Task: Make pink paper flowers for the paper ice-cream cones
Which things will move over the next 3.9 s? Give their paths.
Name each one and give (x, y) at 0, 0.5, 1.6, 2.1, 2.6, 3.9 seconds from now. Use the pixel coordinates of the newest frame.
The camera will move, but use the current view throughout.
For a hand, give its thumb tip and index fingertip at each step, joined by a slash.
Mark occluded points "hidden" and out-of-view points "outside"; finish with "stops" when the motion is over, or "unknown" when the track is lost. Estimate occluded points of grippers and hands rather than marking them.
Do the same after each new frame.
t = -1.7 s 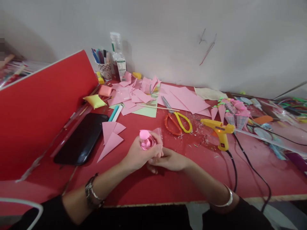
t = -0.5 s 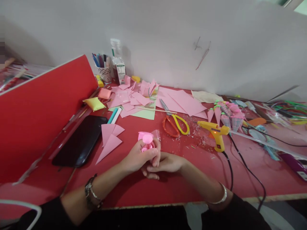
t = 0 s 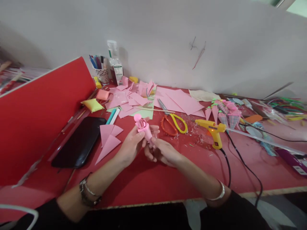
pink paper cone with pink clay topping: (145, 130) (146, 132) (139, 139) (141, 145) (143, 142) (132, 127)
left hand: (149, 130)/(152, 122) (156, 136)/(155, 130) (151, 135)/(148, 137) (147, 138)/(146, 142) (151, 135)/(153, 135) (144, 128)/(139, 129)
right hand: (151, 137)/(147, 148) (148, 143)/(150, 152) (145, 151)/(145, 166) (149, 152)/(147, 171) (147, 153)/(143, 170) (154, 109)/(151, 111)

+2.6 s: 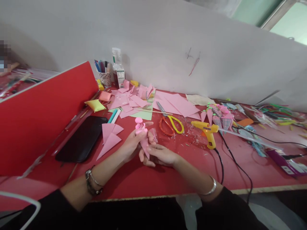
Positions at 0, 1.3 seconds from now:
pink paper cone with pink clay topping: (143, 137) (133, 123)
left hand: (150, 130)/(152, 132) (144, 124)/(139, 125)
right hand: (146, 147)/(142, 162) (153, 110)/(150, 112)

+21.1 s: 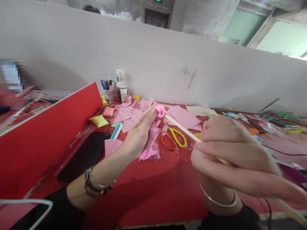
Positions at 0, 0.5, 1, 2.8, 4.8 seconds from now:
pink paper cone with pink clay topping: (155, 128) (156, 129) (157, 131) (166, 134) (168, 129)
long wooden stick: hidden (216, 158) (218, 160) (231, 142) (230, 120)
left hand: (158, 109)/(168, 111) (160, 110)/(166, 120) (161, 111)/(171, 115) (172, 130)/(175, 138) (168, 131)/(179, 118)

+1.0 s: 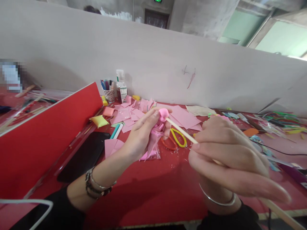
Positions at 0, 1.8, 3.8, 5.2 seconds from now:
pink paper cone with pink clay topping: (156, 131) (166, 134) (168, 129) (166, 129)
long wooden stick: (217, 161) (230, 143) (229, 121) (236, 106)
left hand: (161, 111)/(171, 115) (172, 131)/(174, 139) (168, 131)/(179, 119) (169, 134)/(173, 120)

